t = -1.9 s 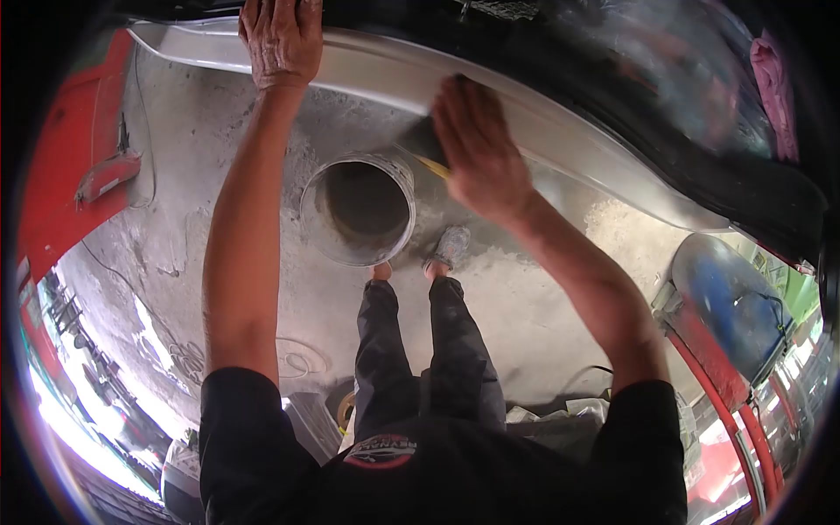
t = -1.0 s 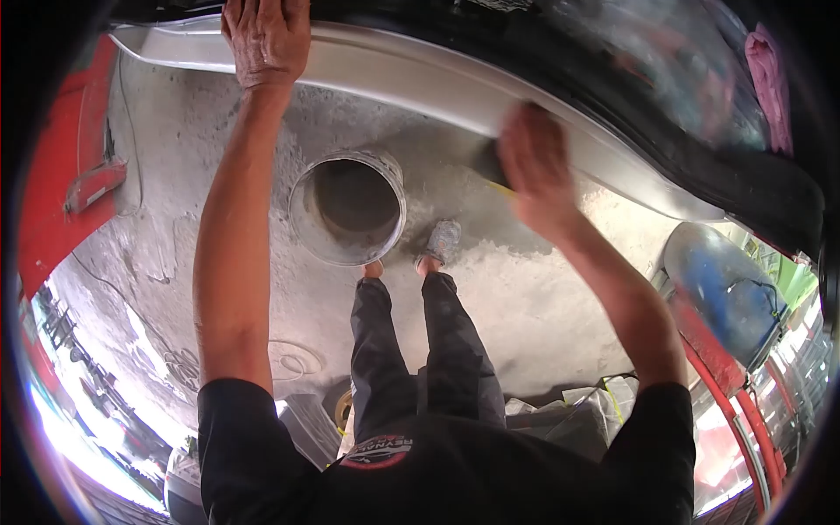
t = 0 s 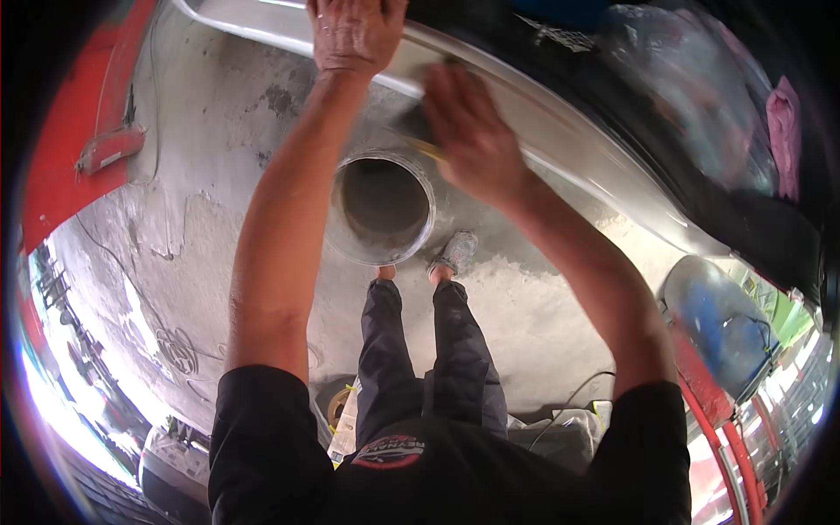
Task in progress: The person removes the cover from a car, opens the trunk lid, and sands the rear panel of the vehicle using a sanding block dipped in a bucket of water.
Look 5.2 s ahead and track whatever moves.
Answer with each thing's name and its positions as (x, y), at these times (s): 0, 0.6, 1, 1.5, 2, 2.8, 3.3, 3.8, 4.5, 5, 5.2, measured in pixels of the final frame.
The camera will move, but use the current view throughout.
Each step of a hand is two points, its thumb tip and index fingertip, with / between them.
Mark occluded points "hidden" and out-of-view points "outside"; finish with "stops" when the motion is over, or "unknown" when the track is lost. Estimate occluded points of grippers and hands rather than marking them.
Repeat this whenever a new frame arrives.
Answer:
yellow sanding block with dark sandpaper: (423, 123) (459, 138) (463, 137) (500, 149) (572, 184) (474, 139) (453, 129) (566, 185) (631, 228) (553, 183) (463, 139)
right hand: (447, 130)/(430, 89) (480, 144)/(462, 111) (492, 153)/(482, 112) (515, 158)/(511, 122) (568, 190)/(572, 163) (492, 145)/(487, 116) (473, 136)/(468, 105) (567, 190)/(582, 155) (623, 228)/(633, 205) (553, 184)/(555, 149) (479, 142)/(475, 96)

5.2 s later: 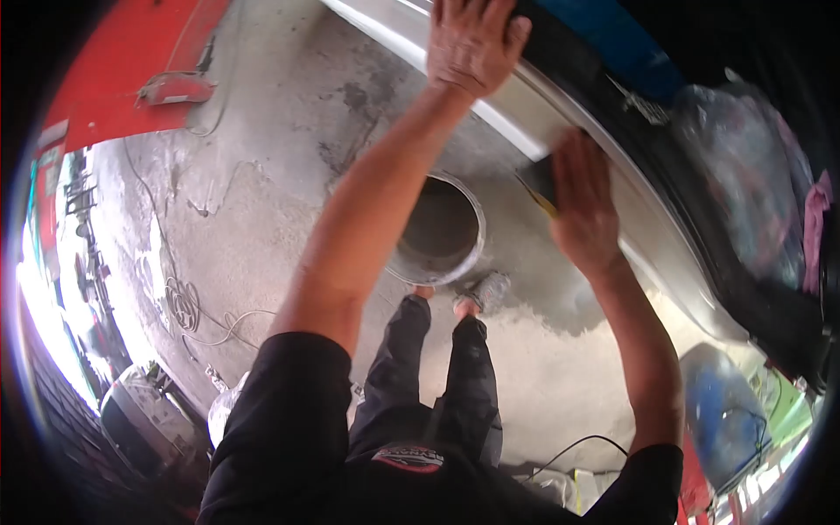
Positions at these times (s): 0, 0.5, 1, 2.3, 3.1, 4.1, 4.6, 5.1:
yellow sanding block with dark sandpaper: (543, 181) (490, 131) (445, 104) (544, 177) (448, 106) (415, 71) (350, 33) (311, 11)
left hand: (523, 16)/outside (388, 176)/(383, 154) (401, 248)/(403, 231) (384, 249)/(389, 237) (363, 244)/(366, 231) (345, 256)/(346, 246) (331, 264)/(330, 255) (324, 266)/(324, 258)
right hand: (556, 188)/(564, 144) (512, 141)/(501, 94) (465, 109)/(461, 72) (543, 178)/(545, 144) (468, 116)/(454, 77) (432, 79)/(408, 39) (363, 39)/(346, 12) (319, 9)/outside

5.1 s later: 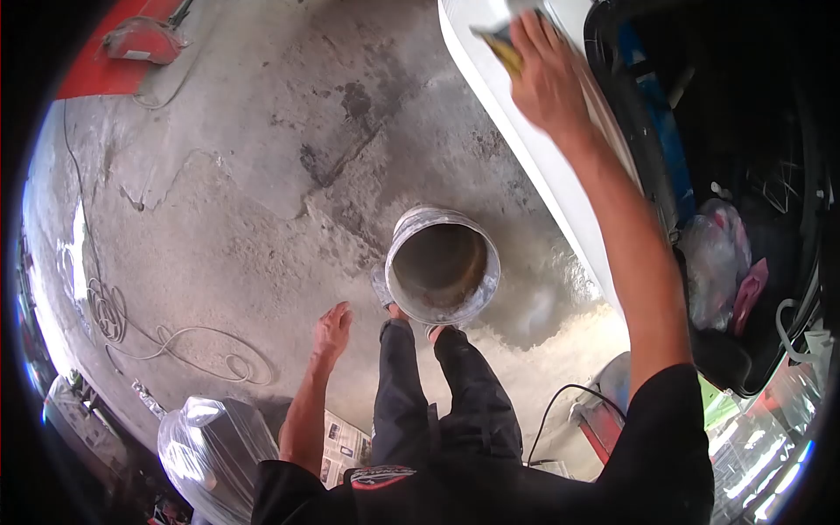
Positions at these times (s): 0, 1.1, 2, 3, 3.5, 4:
yellow sanding block with dark sandpaper: (504, 45) (572, 158) (550, 123) (589, 202) (573, 183) (548, 119)
left hand: (349, 313)/(346, 303) (349, 305)/(346, 295) (361, 299)/(358, 288) (525, 127)/(539, 89) (521, 171)/(539, 129) (456, 297)/(463, 276)
right hand: (512, 49)/(508, 11) (572, 168)/(581, 132) (561, 140)/(563, 103) (587, 212)/(601, 177) (590, 197)/(592, 159) (562, 130)/(561, 97)

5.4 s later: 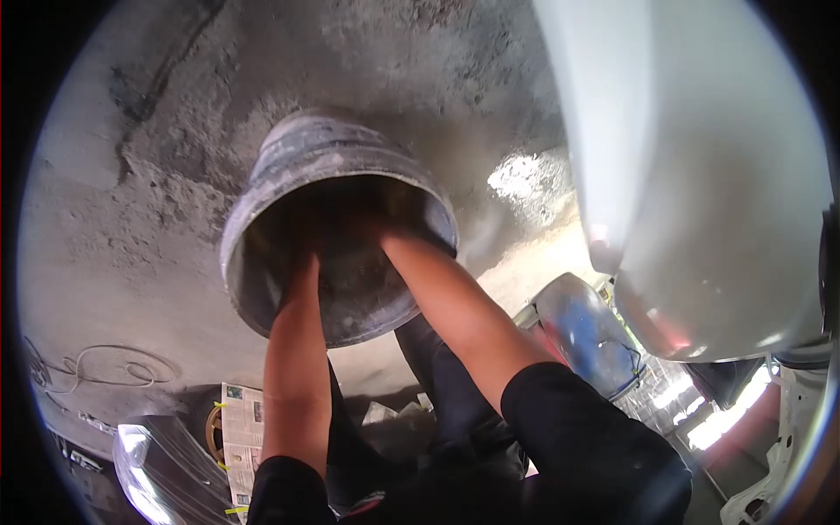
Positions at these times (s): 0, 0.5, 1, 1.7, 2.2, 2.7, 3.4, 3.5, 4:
yellow sanding block with dark sandpaper: hidden (360, 243) (817, 336) hidden hidden hidden (789, 334) (763, 342) (714, 357)
left hand: (310, 230)/(306, 218) (343, 286)/(309, 200) (768, 379)/(813, 343) unknown
right hand: (338, 215)/(340, 219) outside unknown

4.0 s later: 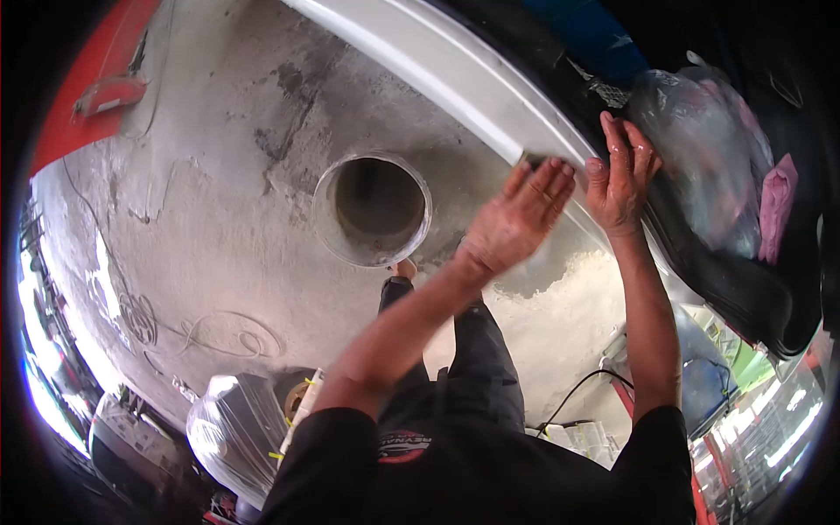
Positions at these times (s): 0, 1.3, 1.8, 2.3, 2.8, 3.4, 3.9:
yellow sanding block with dark sandpaper: (542, 167) (527, 130) (491, 109) (464, 89) (376, 30) hidden hidden
left hand: (544, 209)/(567, 181) (532, 171)/(561, 149) (495, 156)/(523, 123) (473, 127)/(492, 92) (388, 60)/(398, 24) (415, 73)/(433, 33) (442, 91)/(438, 45)

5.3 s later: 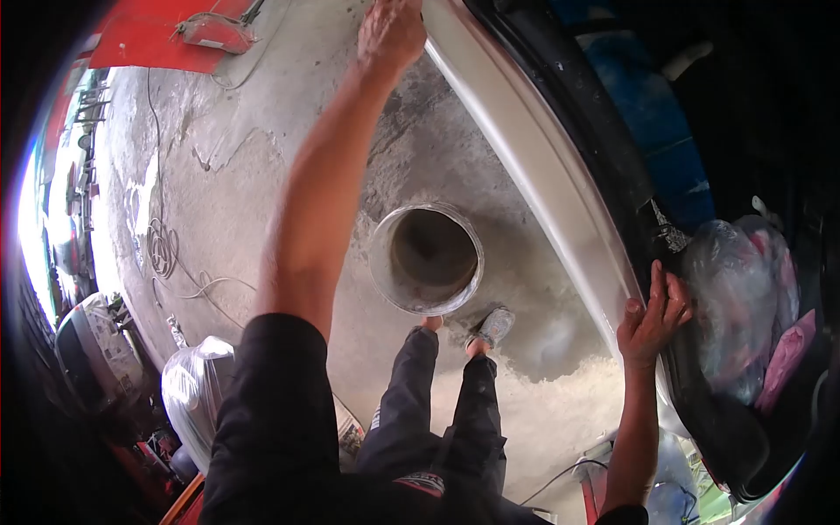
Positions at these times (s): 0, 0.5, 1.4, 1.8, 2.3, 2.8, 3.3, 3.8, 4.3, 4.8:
yellow sanding block with dark sandpaper: hidden (413, 13) hidden hidden hidden (514, 153) (549, 209) (467, 76) hidden hidden
left hand: (409, 14)/outside (403, 36)/(422, 2) (407, 15)/outside (421, 24)/outside (424, 69)/(436, 21) (512, 195)/(538, 161) (540, 246)/(577, 225) (464, 109)/(493, 75) (414, 34)/outside (418, 42)/(441, 6)

